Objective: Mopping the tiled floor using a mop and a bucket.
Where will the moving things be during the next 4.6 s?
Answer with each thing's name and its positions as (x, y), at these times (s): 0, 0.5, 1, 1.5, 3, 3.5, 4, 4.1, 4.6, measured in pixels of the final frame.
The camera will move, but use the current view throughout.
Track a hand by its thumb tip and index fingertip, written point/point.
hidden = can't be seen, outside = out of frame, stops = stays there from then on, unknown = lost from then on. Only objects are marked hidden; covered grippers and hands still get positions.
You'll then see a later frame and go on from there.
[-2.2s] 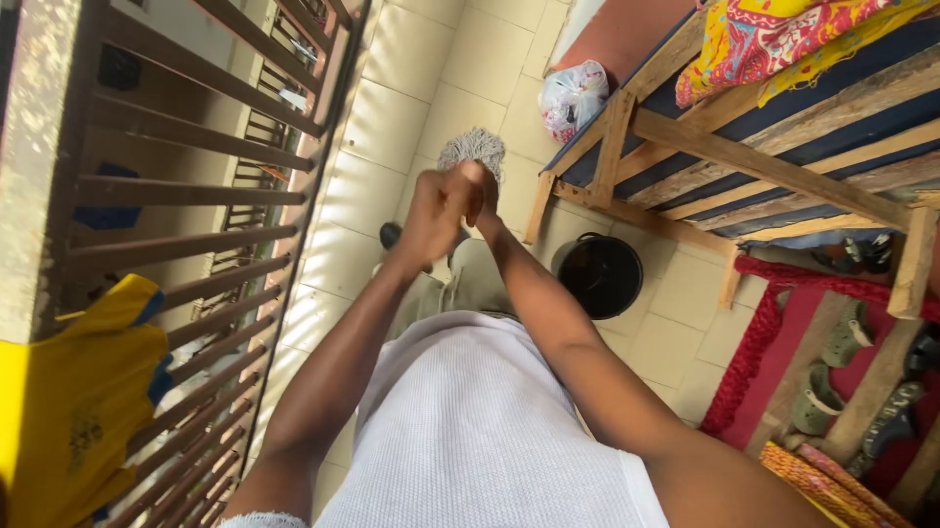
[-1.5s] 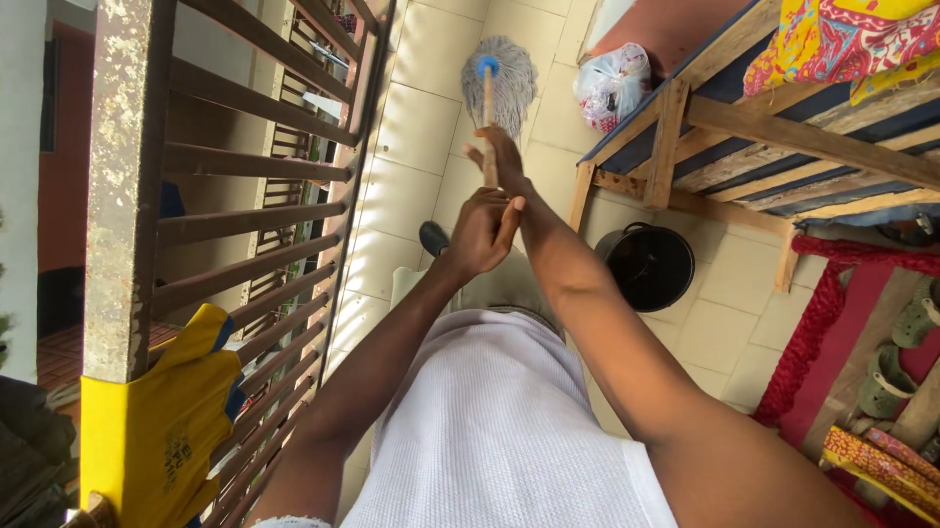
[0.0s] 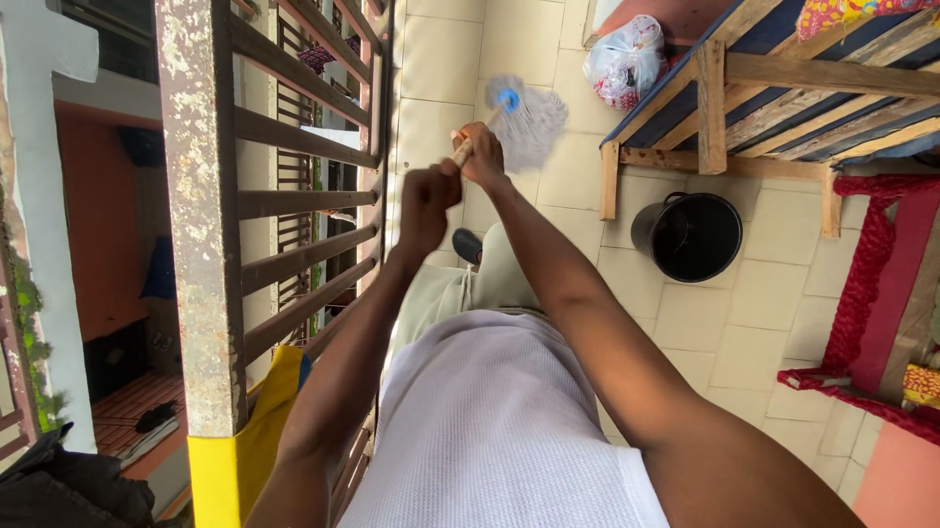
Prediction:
string mop with wooden handle: (505, 103) (431, 81) (477, 24) (543, 90) (626, 43) (633, 117) outside (649, 6) (639, 113)
left hand: (446, 162)/(444, 199) (462, 90)/(454, 129) (475, 112)/(472, 151) (405, 7)/(425, 72) (622, 62)/(597, 117) outside/(583, 54) (653, 67)/(621, 111) (643, 45)/(619, 95) outside/(584, 49)
right hand: (455, 134)/(464, 141) (412, 132)/(423, 121) (446, 112)/(455, 107) (455, 93)/(472, 108) (560, 75)/(566, 85) (554, 90)/(556, 109) (571, 69)/(581, 72) (566, 64)/(577, 75) (547, 89)/(557, 112)

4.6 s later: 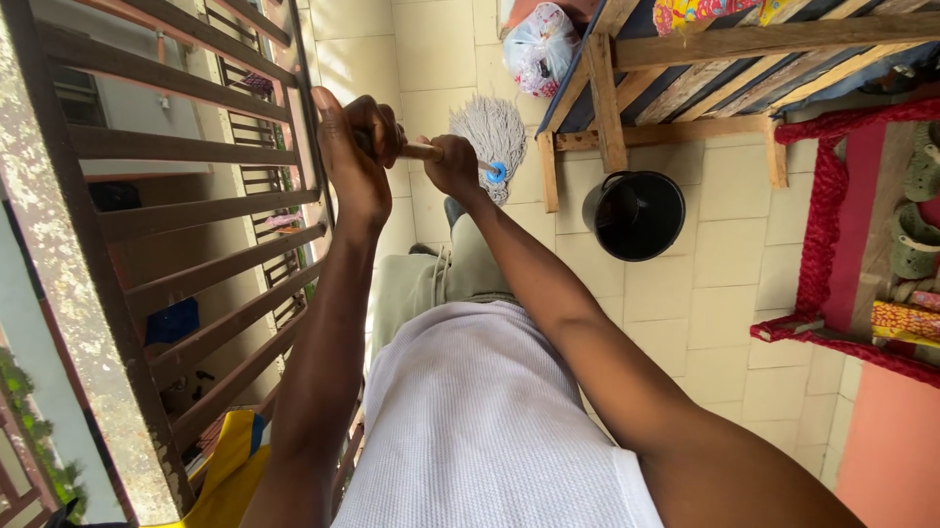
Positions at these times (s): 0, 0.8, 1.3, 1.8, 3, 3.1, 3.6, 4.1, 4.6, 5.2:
string mop with wooden handle: (491, 169) (440, 239) (403, 275) (290, 315) (316, 309) (289, 307) (317, 267) (411, 277) (443, 281) (469, 293)
left hand: (311, 96)/(368, 153) (252, 275)/(299, 311) (154, 368)/(224, 379) (175, 441)/(214, 427) (113, 450)/(181, 436) (166, 438)/(201, 432) (230, 393)/(238, 399) (231, 348)/(263, 359) (317, 365)/(330, 372) (352, 336)/(367, 351)
right hand: (418, 139)/(436, 158) (385, 225)/(401, 225) (344, 258)/(354, 262) (285, 305)/(297, 298) (277, 297)/(287, 291) (265, 299)/(283, 296) (302, 276)/(314, 268) (358, 249)/(371, 239) (392, 242)/(407, 246) (401, 247)/(422, 249)

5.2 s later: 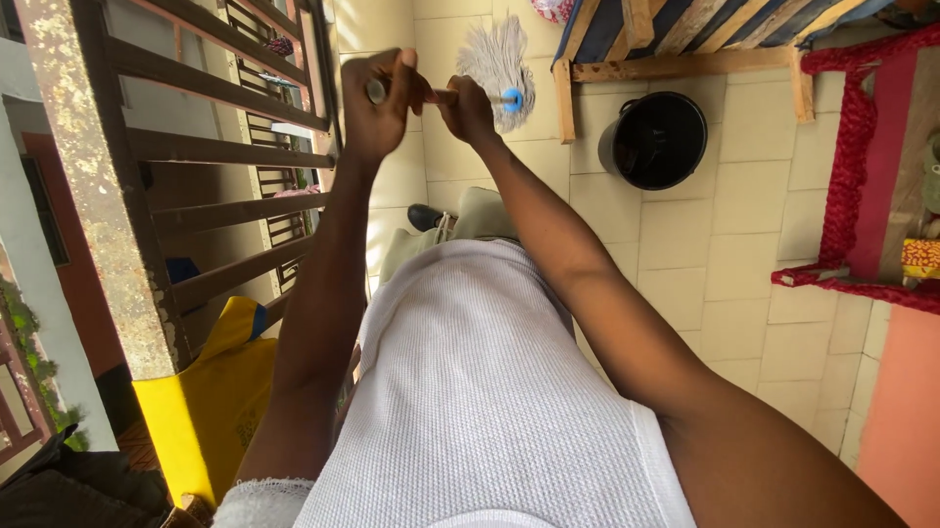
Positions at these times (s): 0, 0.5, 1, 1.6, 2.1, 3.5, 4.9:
string mop with wooden handle: (507, 100) (522, 135) (511, 63) (508, 110) (500, 107) (401, 118) (377, 93)
left hand: (412, 46)/(421, 94) (404, 67)/(424, 117) (444, 71)/(451, 111) (415, 57)/(419, 122) (371, 48)/(401, 106) (356, 142)/(364, 164) (59, 161)/(120, 178)
right hand: (432, 95)/(451, 102) (451, 107)/(461, 121) (445, 82)/(463, 88) (444, 96)/(454, 108) (430, 104)/(441, 111) (374, 163)/(377, 155) (310, 148)/(322, 143)

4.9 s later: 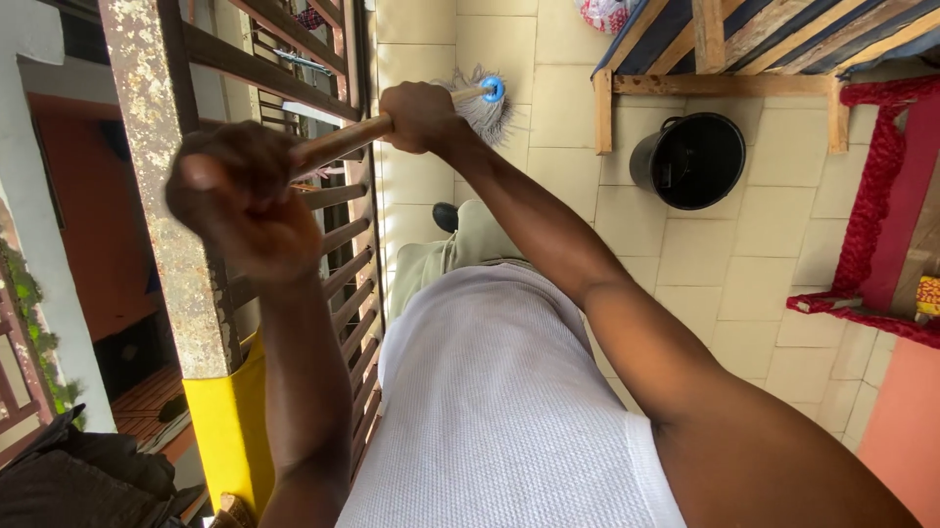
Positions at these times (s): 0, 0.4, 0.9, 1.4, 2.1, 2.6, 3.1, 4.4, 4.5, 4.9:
string mop with wooden handle: (483, 91) (452, 55) (512, 110) (538, 159) (398, 102) (489, 49) (538, 124) (609, 94) (604, 114) (609, 36)
left hand: (208, 164)/(254, 180) (435, 168)/(423, 194) (367, 95)/(377, 127) (294, 93)/(330, 142) (347, 97)/(351, 128) (398, 121)/(417, 160) (382, 32)/(426, 86) outside/(549, 7) outside/(534, 5) (526, 2)/(558, 57)
right hand: (384, 135)/(396, 131) (411, 123)/(421, 121) (429, 139)/(442, 138) (427, 151)/(437, 147) (364, 145)/(364, 136) (447, 135)/(456, 127) (456, 120)/(471, 122) (514, 71)/(528, 85) (507, 74)/(520, 90) (520, 55)/(530, 66)

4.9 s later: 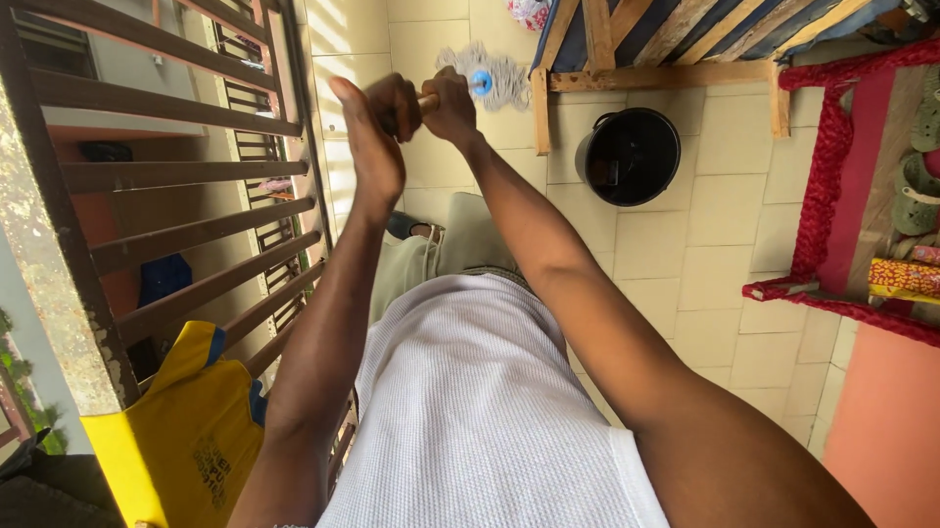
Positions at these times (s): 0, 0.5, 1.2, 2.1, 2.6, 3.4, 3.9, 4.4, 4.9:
string mop with wooden handle: (479, 84) (481, 136) (476, 91) (493, 204) (459, 90) (503, 233) (421, 194) (347, 225) (465, 222)
left hand: (328, 91)/(398, 128) (293, 54)/(359, 109) (371, 108)/(420, 155) (291, 77)/(348, 134) (444, 165)/(441, 208) (307, 126)/(332, 171) (206, 213)/(242, 262) (181, 234)/(218, 256) (175, 218)/(220, 230)
right hand: (413, 95)/(428, 105) (411, 121)/(424, 129) (424, 102)/(436, 107) (411, 155)/(421, 166) (425, 137)/(442, 138) (408, 185)/(424, 189) (345, 177)/(355, 183) (291, 230)/(298, 223) (362, 224)/(370, 219)

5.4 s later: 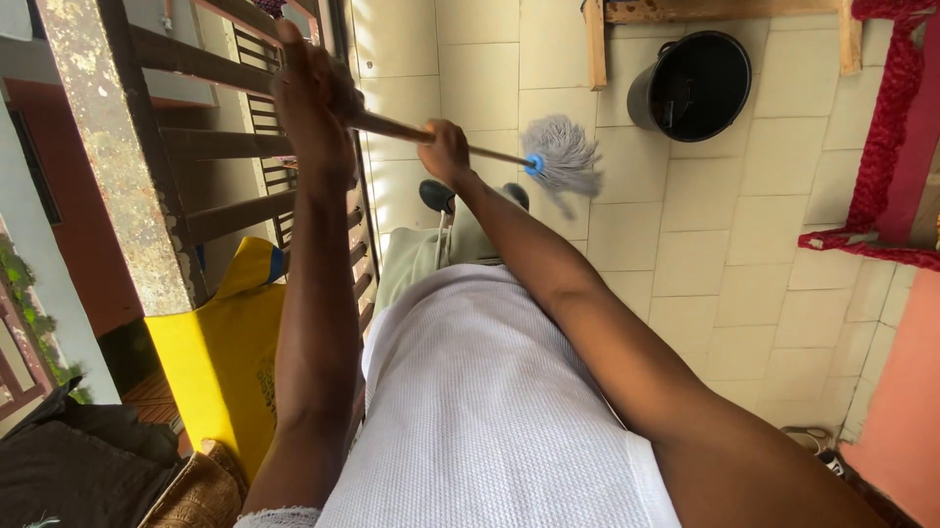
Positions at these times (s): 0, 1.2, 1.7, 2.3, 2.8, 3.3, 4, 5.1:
string mop with wooden handle: (529, 163) (425, 153) (461, 203) (306, 91) (302, 154) (338, 98) outside outside
left hand: (281, 34)/(314, 96) (103, 226)/(157, 248) (155, 158)/(237, 184) (210, 141)/(277, 171) (75, 134)/(174, 142) (76, 33)/(196, 64) outside outside
right hand: (416, 128)/(428, 142) (316, 200)/(326, 198) (364, 188)/(375, 195) (301, 131)/(310, 134) (273, 201)/(293, 192) (305, 120)/(313, 111) (357, 8)/(380, 14) outside

